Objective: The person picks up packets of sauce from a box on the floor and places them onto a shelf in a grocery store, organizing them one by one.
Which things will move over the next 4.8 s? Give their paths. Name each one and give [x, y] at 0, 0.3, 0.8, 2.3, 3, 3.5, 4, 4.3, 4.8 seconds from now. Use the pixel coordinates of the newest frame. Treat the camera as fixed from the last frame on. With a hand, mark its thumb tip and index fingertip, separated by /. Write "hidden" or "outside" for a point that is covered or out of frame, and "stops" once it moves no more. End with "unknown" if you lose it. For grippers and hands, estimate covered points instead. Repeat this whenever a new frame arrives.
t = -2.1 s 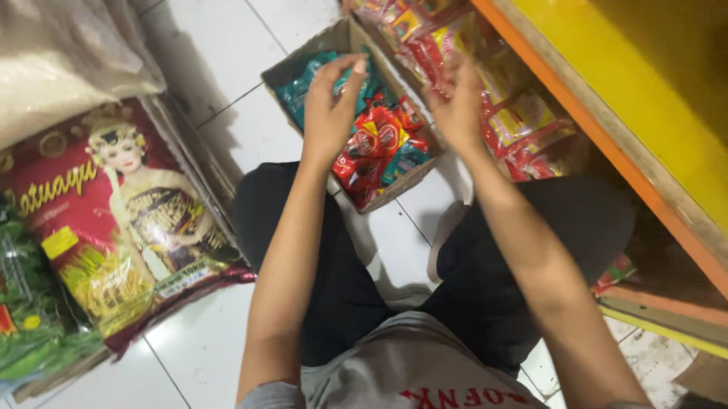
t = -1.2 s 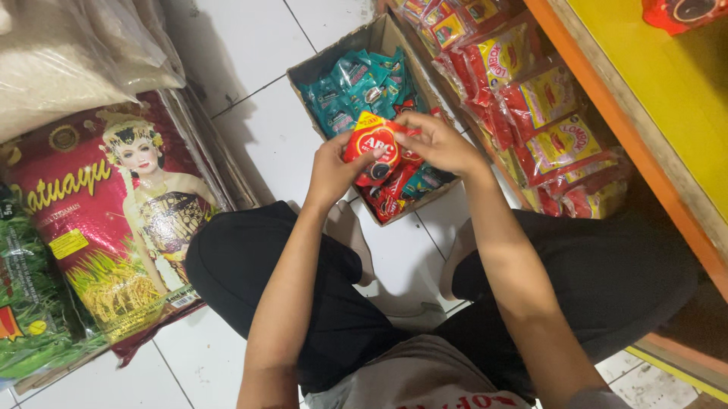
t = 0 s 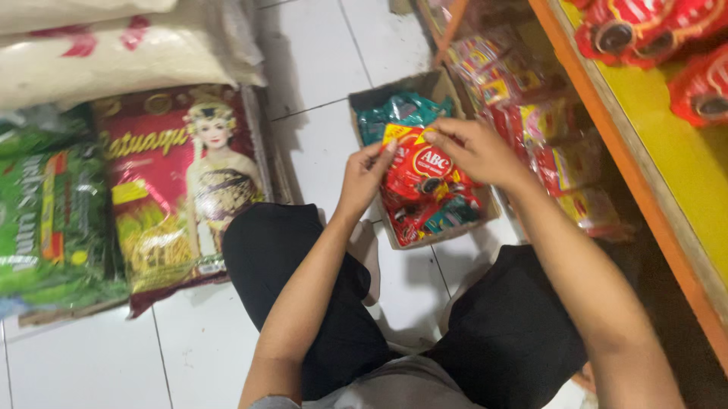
red ABC soy sauce pouch: [398, 157] hidden hidden hidden hidden hidden hidden hidden [561, 82]
red ABC soy sauce pouch: [428, 168] [379, 178] [321, 184] [208, 263] outside [140, 398] [334, 244] [508, 139] [719, 82]
left hand: [391, 149]/[402, 151] [361, 162]/[370, 157] [302, 170]/[312, 160] [167, 257]/[187, 260] outside outside/[118, 396] [280, 232]/[293, 213] [458, 94]/[467, 109] [561, 52]/[546, 65]
right hand: [428, 138]/[430, 145] [371, 148]/[370, 140] [310, 157]/[311, 156] [223, 232]/[217, 223] [116, 396]/[117, 393] [147, 336]/[148, 329] [364, 201]/[366, 204] [553, 121]/[548, 129] outside

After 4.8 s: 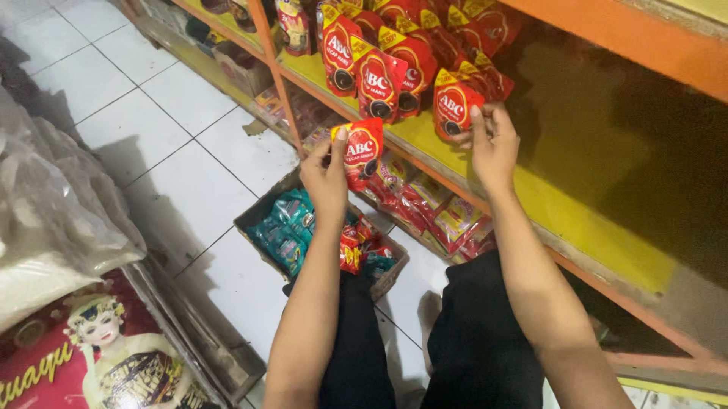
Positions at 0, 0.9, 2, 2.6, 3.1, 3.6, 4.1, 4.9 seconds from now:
red ABC soy sauce pouch: [361, 152] [392, 149] [401, 154] [450, 112] [458, 116] stops
red ABC soy sauce pouch: hidden hidden hidden hidden hidden hidden [354, 235] [307, 249]
left hand: [342, 137]/[342, 146] [381, 134]/[376, 139] [382, 137]/[387, 139] [370, 133]/[383, 134] [354, 172]/[353, 166] [261, 251]/[267, 244] [256, 247]/[261, 241] [285, 257]/[264, 227]
right hand: [475, 110]/[474, 112] [442, 122]/[465, 110] [412, 162]/[410, 147] [443, 130]/[454, 122] [450, 138]/[501, 101] [336, 232]/[333, 220] [338, 252]/[357, 229] [316, 245]/[309, 230]

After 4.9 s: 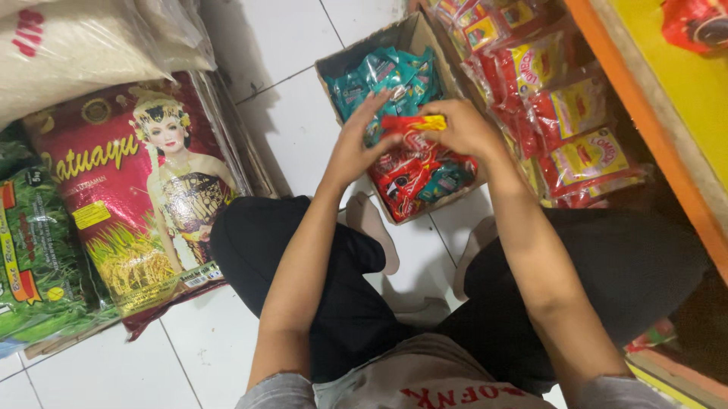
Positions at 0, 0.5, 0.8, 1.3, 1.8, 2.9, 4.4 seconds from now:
red ABC soy sauce pouch: [412, 139] [387, 174] [319, 175] [244, 174] [257, 168] [228, 183] [203, 168]
left hand: [399, 139]/[387, 96] [384, 156]/[378, 147] [301, 157]/[298, 147] [224, 168]/[228, 156] [230, 163]/[247, 162] [206, 167]/[212, 162] [175, 162]/[187, 150]
right hand: [423, 137]/[421, 118] [379, 150]/[379, 121] [334, 144]/[335, 96] [254, 156]/[266, 138] [266, 141]/[274, 133] [233, 157]/[233, 153] [215, 146]/[214, 141]

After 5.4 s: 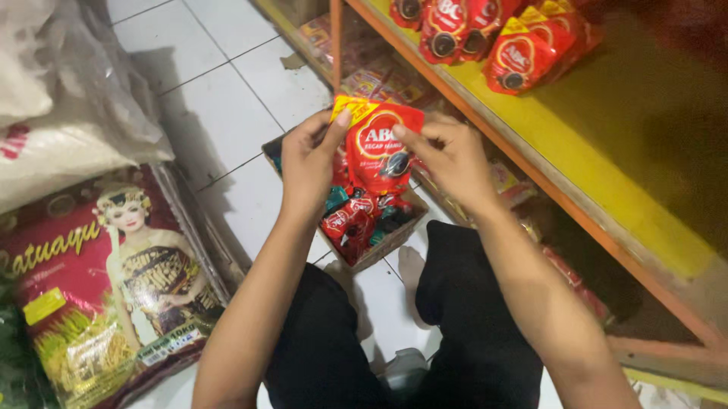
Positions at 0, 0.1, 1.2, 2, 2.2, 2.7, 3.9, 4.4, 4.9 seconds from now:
red ABC soy sauce pouch: [381, 144] [425, 117] [517, 44] [517, 48] [517, 48] hidden hidden hidden hidden
red ABC soy sauce pouch: hidden hidden [452, 100] [455, 98] [465, 101] [507, 54] hidden hidden hidden
red ABC soy sauce pouch: hidden hidden hidden hidden hidden [428, 80] [497, 59] [478, 74] [478, 74]
left hand: [345, 116]/[353, 122] [391, 86]/[398, 93] [436, 78]/[445, 81] [441, 76]/[448, 82] [448, 75]/[458, 80] [410, 59]/[415, 61] [425, 69]/[436, 64] [383, 99]/[383, 95] [310, 205]/[311, 196]
right hand: [397, 132]/[410, 151] [443, 111]/[455, 144] [493, 72]/[518, 65] [527, 72]/[547, 67] [503, 91]/[505, 81] [510, 65]/[516, 72] [498, 72]/[496, 82] [494, 81]/[518, 64] [361, 206]/[356, 197]

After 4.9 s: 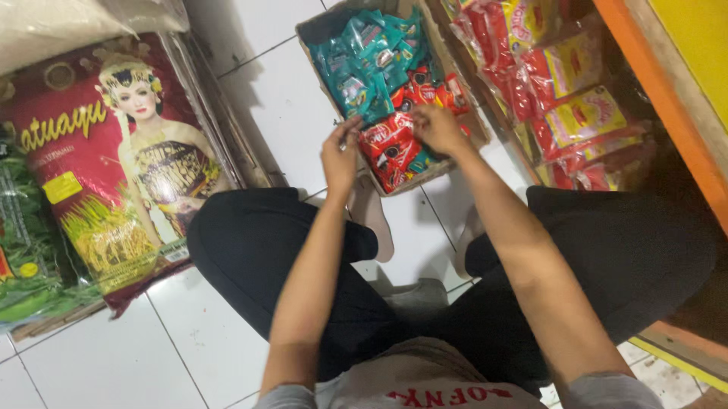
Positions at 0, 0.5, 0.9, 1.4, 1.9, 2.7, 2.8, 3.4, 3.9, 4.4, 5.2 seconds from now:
red ABC soy sauce pouch: [392, 134] [409, 117] [414, 119] [406, 114] [436, 106] [446, 120] [428, 120] [394, 101] [344, 76] [329, 67] hidden
red ABC soy sauce pouch: hidden hidden hidden hidden [421, 70] [423, 101] [414, 108] [401, 82] [351, 62] [336, 54] hidden
red ABC soy sauce pouch: hidden hidden hidden hidden hidden hidden hidden hidden [385, 141] [387, 142] [248, 170]
left hand: [360, 120]/[361, 108] [368, 105]/[367, 93] [375, 103]/[376, 92] [377, 103]/[379, 91] [381, 95]/[373, 80] [410, 110]/[398, 67] [431, 128]/[420, 76] [387, 89]/[388, 83] [321, 62]/[330, 53] [312, 60]/[321, 50] [231, 146]/[227, 123]
right hand: [413, 126]/[409, 113] [410, 125]/[429, 117] [412, 128]/[433, 123] [407, 125]/[419, 119] [440, 85]/[443, 67] [435, 119]/[429, 93] [423, 120]/[420, 97] [409, 90]/[411, 77] [398, 127]/[401, 119] [387, 146]/[402, 131] [268, 160]/[241, 154]

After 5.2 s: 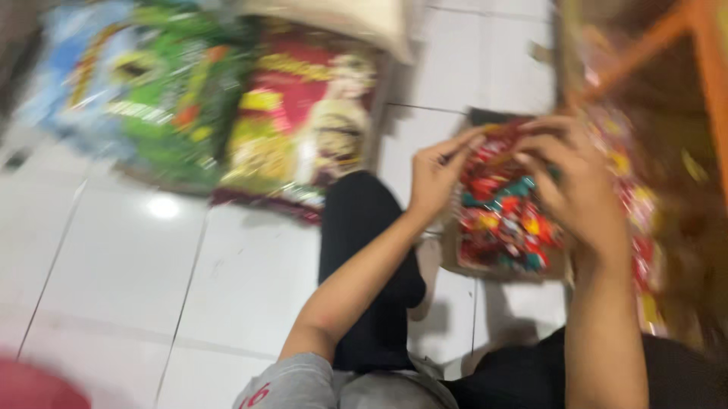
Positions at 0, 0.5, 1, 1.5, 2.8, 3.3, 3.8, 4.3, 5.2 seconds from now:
red ABC soy sauce pouch: [491, 161] [278, 262] [190, 294] [276, 255] outside outside outside outside outside
left hand: [478, 143]/[482, 130] [256, 253]/[264, 234] [144, 303]/[172, 287] [232, 245]/[246, 229] outside outside/[727, 181] outside outside outside
right hand: [523, 163]/[516, 148] [246, 238]/[241, 229] [142, 278]/[135, 265] [280, 259]/[272, 228] outside outside outside outside outside

